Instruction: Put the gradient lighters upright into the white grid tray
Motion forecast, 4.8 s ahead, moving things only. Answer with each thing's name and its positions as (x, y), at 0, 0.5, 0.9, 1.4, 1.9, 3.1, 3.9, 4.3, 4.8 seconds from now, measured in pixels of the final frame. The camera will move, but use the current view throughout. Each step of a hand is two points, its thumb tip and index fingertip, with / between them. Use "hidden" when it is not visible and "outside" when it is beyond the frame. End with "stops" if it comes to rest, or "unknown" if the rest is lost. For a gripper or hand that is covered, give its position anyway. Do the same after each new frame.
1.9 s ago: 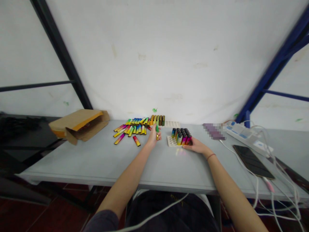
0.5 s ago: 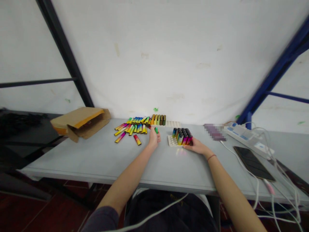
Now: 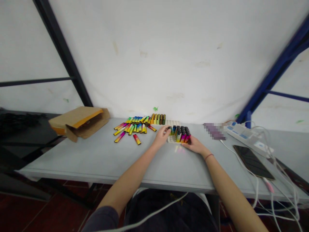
green-yellow gradient lighter: (168, 130) (173, 131) (174, 132) (174, 132) (174, 132) (174, 132) (174, 132) hidden hidden
red-yellow gradient lighter: (137, 139) (137, 139) (137, 139) (137, 140) (143, 134) (155, 130) (167, 130) (172, 133) (174, 134)
left hand: (171, 130)/(171, 128) (175, 132)/(176, 128) (172, 131)/(174, 127) (140, 140)/(137, 135) (148, 129)/(146, 132) (153, 124)/(155, 131) (169, 130)/(170, 129) (172, 134)/(175, 131) (173, 133)/(175, 129)

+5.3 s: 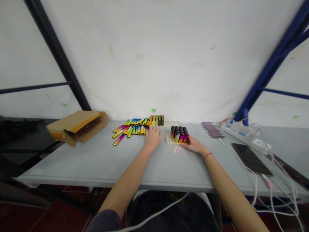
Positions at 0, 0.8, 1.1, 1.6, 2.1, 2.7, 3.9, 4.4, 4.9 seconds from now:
crimson-yellow gradient lighter: (151, 129) (154, 132) (155, 133) (159, 133) (157, 132) (154, 132) (169, 132) (171, 134) (173, 136)
left hand: (161, 133)/(161, 129) (155, 135)/(156, 133) (156, 136)/(154, 134) (161, 127)/(161, 131) (154, 125)/(159, 132) (152, 128)/(155, 133) (171, 134)/(172, 132) (172, 134)/(173, 131) (172, 134)/(175, 132)

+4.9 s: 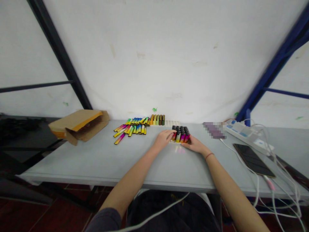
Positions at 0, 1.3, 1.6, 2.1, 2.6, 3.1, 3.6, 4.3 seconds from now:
magenta-yellow gradient lighter: (120, 139) hidden hidden (154, 130) (156, 131) (157, 131) (158, 131) (171, 135)

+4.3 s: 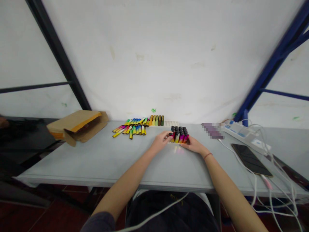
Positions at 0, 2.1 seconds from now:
left hand: (172, 137)/(174, 134) (156, 126)/(154, 133)

